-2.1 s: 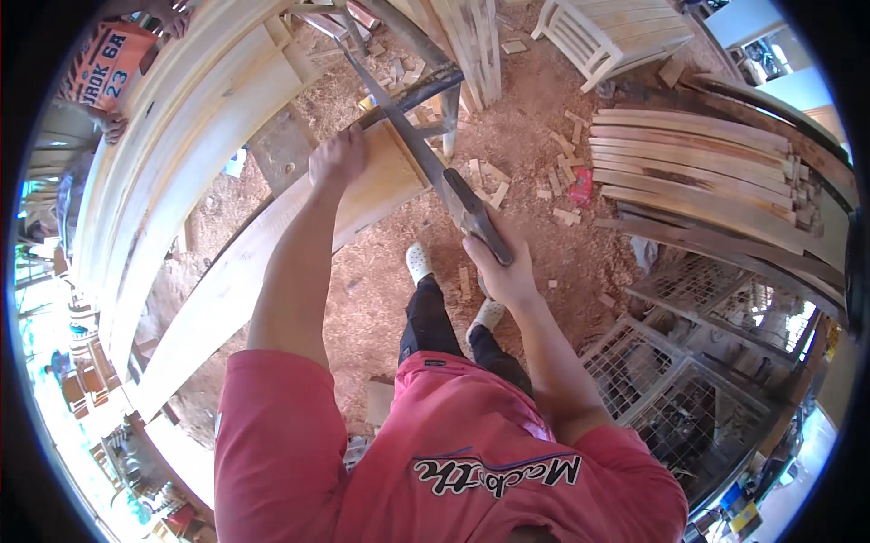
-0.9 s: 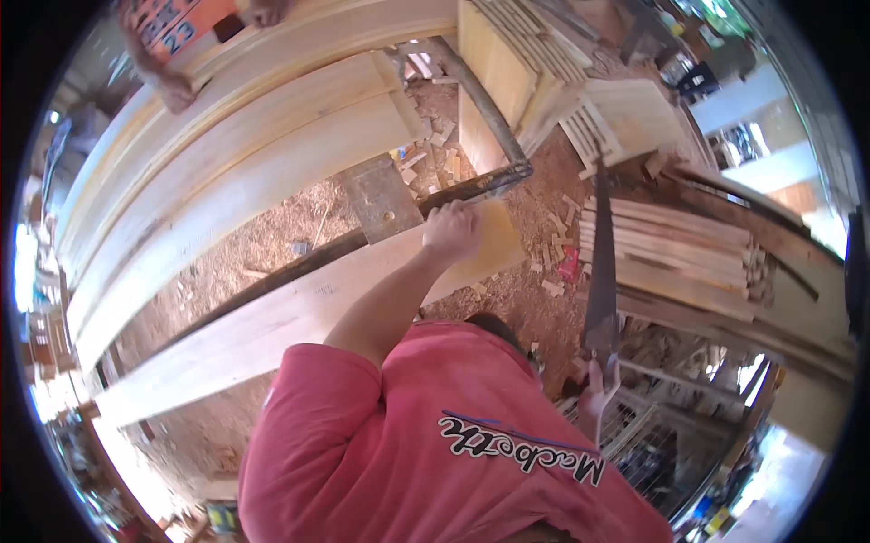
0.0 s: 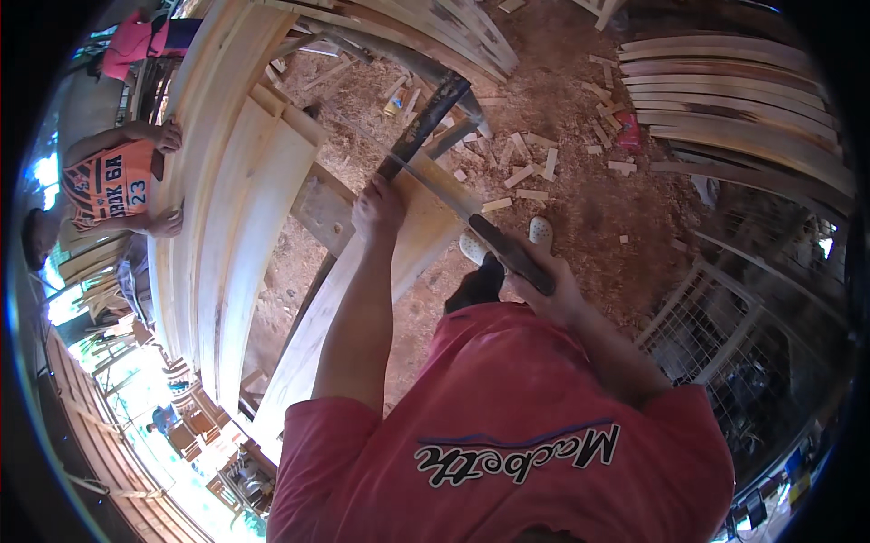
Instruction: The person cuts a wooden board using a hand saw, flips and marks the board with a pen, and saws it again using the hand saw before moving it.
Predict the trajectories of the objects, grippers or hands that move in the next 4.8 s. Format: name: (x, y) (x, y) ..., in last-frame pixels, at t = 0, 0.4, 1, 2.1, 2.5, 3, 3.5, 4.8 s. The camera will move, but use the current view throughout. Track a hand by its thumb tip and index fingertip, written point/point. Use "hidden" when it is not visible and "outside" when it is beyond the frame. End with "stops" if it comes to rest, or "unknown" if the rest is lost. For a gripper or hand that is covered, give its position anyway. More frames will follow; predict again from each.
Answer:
hand saw: (455, 206) (468, 227) (463, 241) (461, 209) (397, 101) (251, 6) (249, 21) (123, 234)
long pale wooden board: (324, 305) (323, 323) (324, 303) (323, 321) (345, 299) (330, 311) (330, 311) (319, 297)
left hand: (380, 174)/(381, 191) (380, 179)/(380, 193) (385, 184)/(381, 195) (382, 178)/(383, 194) (412, 179)/(399, 168) (412, 312)/(433, 313) (408, 367)/(420, 353) (282, 347)/(290, 330)
right hand: (513, 281)/(511, 238) (528, 298)/(526, 255) (523, 300)/(519, 254) (507, 272)/(505, 230) (476, 171)/(470, 147) outside outside (454, 58)/(470, 61)

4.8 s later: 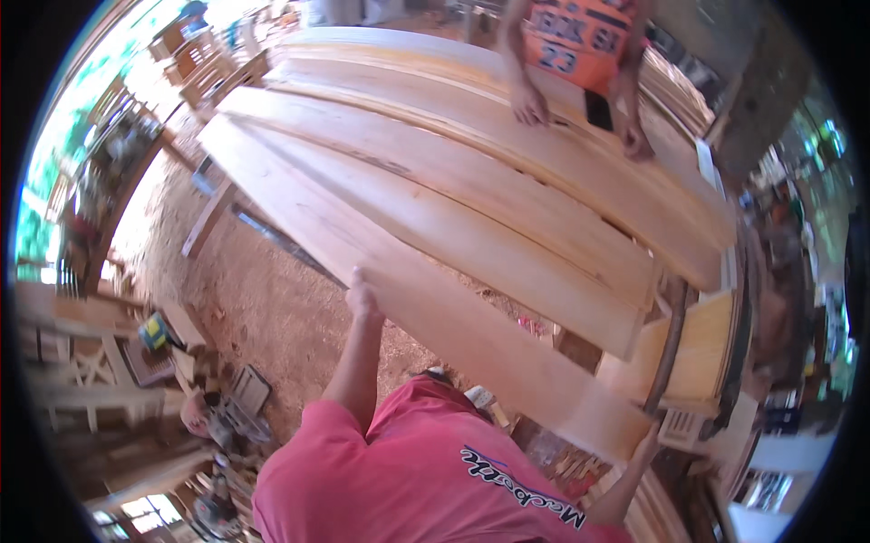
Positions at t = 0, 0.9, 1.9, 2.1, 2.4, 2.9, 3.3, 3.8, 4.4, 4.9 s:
long pale wooden board: (408, 292) (449, 246) (370, 208) (365, 195) (348, 187) (366, 183) (390, 205) (423, 226) (427, 226) (413, 205)
pen with black cap: hidden hidden (477, 62) (478, 81) (478, 111) (478, 166) (573, 199) (625, 258) (613, 296) (583, 326)
left hand: (352, 265)/(370, 268) (321, 183)/(338, 184) (337, 185)/(344, 203) (337, 186)/(346, 205) (338, 183)/(346, 203) (340, 182)/(349, 204) (334, 179)/(346, 196) (329, 179)/(333, 199) (327, 177)/(335, 194) (361, 227)/(359, 252)
right hand: (658, 419)/(650, 419) (644, 328)/(640, 342) (477, 78)/(504, 75) (476, 70)/(489, 71) (493, 86)/(503, 82) (473, 162)/(468, 161) (575, 185)/(577, 170) (644, 232)/(641, 220) (634, 266)/(614, 277) (588, 324)/(581, 326)

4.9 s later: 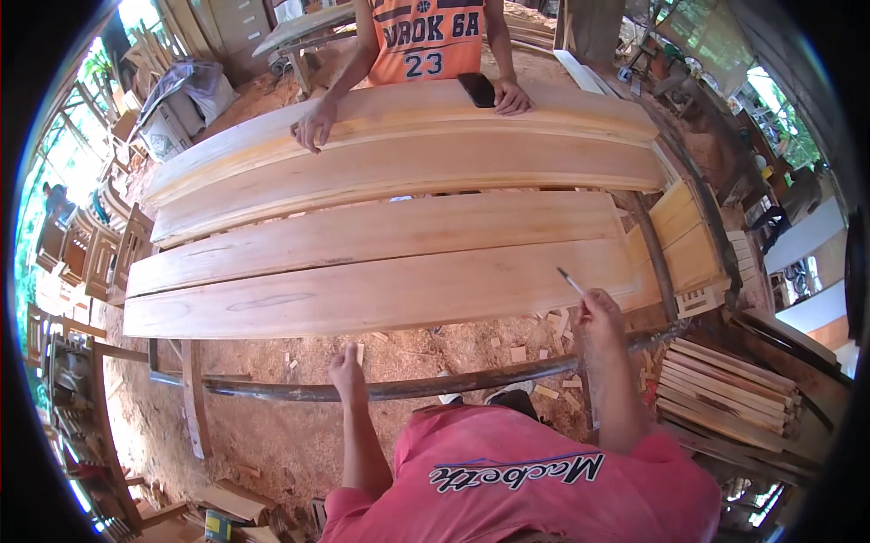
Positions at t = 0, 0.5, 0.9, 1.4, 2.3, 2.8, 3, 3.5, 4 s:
long pale wooden board: (381, 292) (381, 292) (381, 292) (381, 292) (403, 298) (382, 329) stops
long pale wooden board: (394, 105) (394, 105) (394, 105) (394, 105) (394, 105) (394, 105) (394, 105) (394, 105) (358, 140)
pen with black cap: (575, 286) (554, 254) hidden hidden (494, 477) stops
left hand: (340, 339)/(354, 361) outside/(481, 541) (519, 533)/(527, 507) (524, 493)/(535, 462) (298, 306)/(308, 329) (304, 325)/(314, 353) (302, 332)/(313, 360) (309, 333)/(326, 361) (319, 324)/(334, 350)
right hand: (591, 293)/(585, 298) (577, 297)/(562, 286) (606, 467)/(602, 462) (550, 452)/(548, 451) (602, 235)/(601, 224) (635, 138)/(644, 142) (630, 137)/(639, 141) (617, 143)/(625, 146) (636, 169)/(637, 171)

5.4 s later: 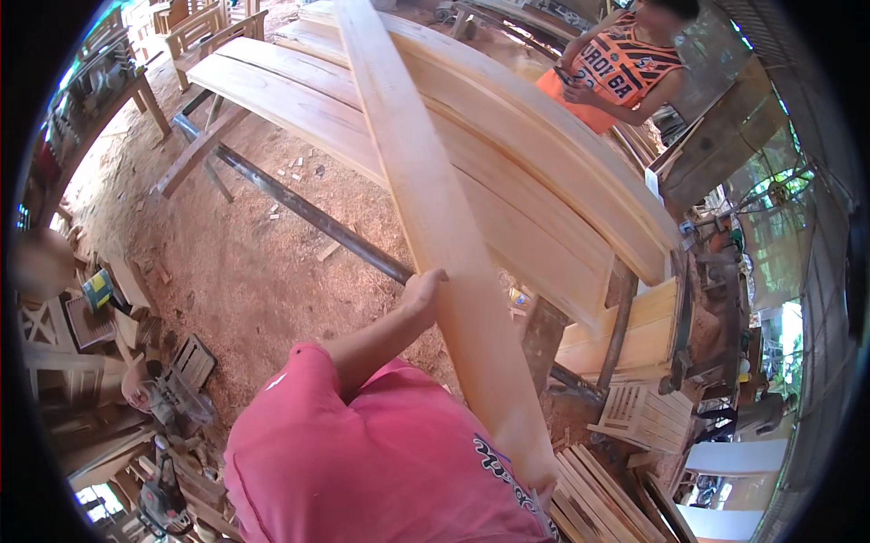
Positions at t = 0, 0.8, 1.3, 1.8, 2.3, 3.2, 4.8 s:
hand saw: (682, 305) (682, 305) (682, 305) (692, 340) (626, 395) (600, 428) (593, 414)
long pale wooden board: (428, 204) (439, 370) (423, 329) (410, 311) (461, 336) (464, 332) (451, 320)
left hand: (443, 277)/(444, 282) (391, 348)/(397, 347) (373, 300)/(380, 296) (375, 294)/(386, 292) (492, 314)/(467, 324) (576, 372)/(547, 359) (575, 365)/(551, 348)
right hand: (555, 477)/(538, 475) (583, 448)/(578, 451) (648, 388)/(636, 385) (671, 400)/(671, 394) (580, 458)/(590, 447) (565, 478)/(583, 463) (577, 455)/(592, 439)

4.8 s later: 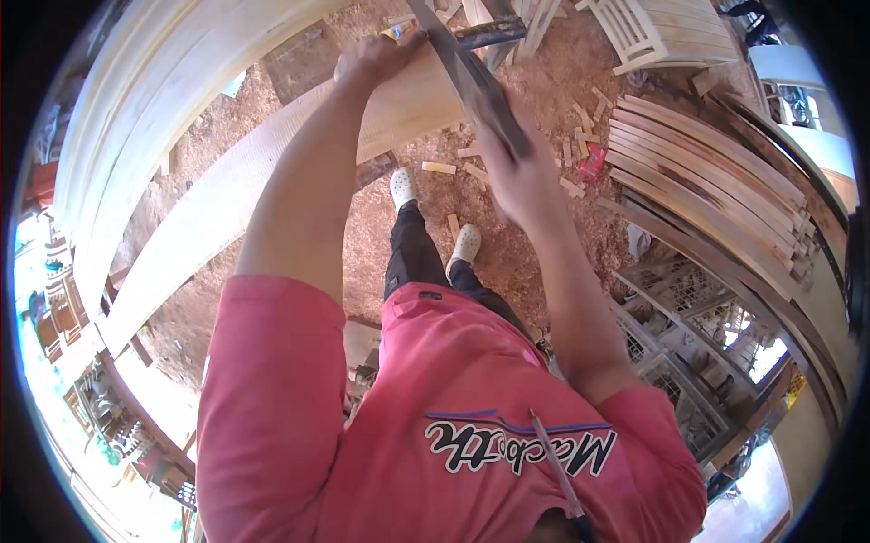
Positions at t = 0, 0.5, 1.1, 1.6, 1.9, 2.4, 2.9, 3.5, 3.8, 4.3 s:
hand saw: (462, 68) (486, 126) (477, 115) (421, 15) (461, 83) (426, 28) (437, 47) (432, 43) (503, 183) (467, 105)
left hand: (419, 35)/(387, 51) (395, 37)/(383, 50) (397, 38)/(386, 53) (406, 38)/(397, 65) (397, 39)/(388, 61) stops
right hand: (497, 153)/(511, 103) (530, 233)/(542, 187) (526, 233)/(537, 191) (466, 87)/(481, 57) (510, 180)/(522, 141) (477, 100)/(478, 72) (491, 123)/(496, 91) (488, 121)/(490, 91) (542, 285)/(555, 246) (512, 192)/(518, 157)

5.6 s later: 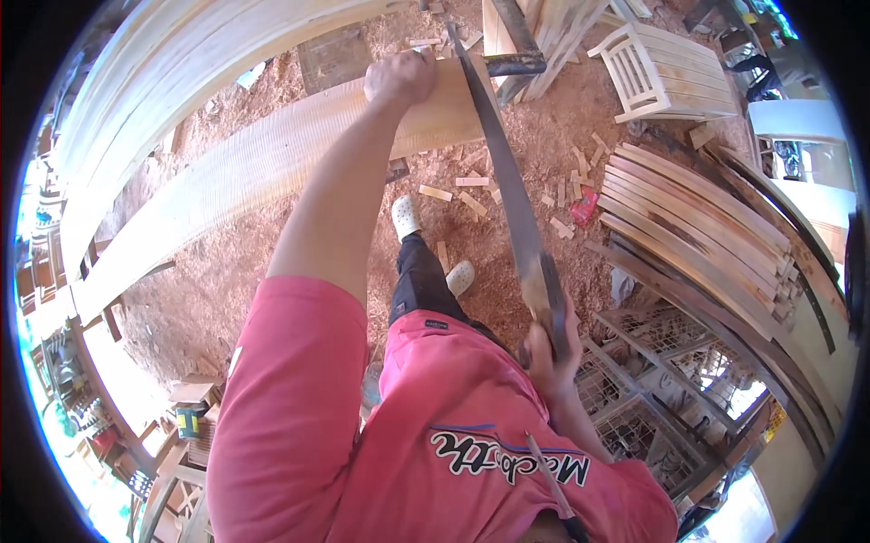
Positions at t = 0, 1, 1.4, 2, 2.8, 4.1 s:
hand saw: (517, 204) (481, 78) (491, 115) (494, 130) (487, 76) (632, 177)
long pale wooden board: (245, 163) (249, 164) (242, 173) (235, 172) (234, 158) (224, 181)
left hand: (426, 51)/(411, 69) (424, 52)/(407, 67) (424, 55)/(408, 69) (424, 59)/(405, 67) (414, 54)/(393, 63) (422, 59)/(413, 62)
right hand: (536, 312)/(550, 273) (505, 163)/(516, 136) (516, 211)/(530, 177) (514, 237)/(529, 201) (491, 171)/(505, 140) (571, 302)/(592, 286)

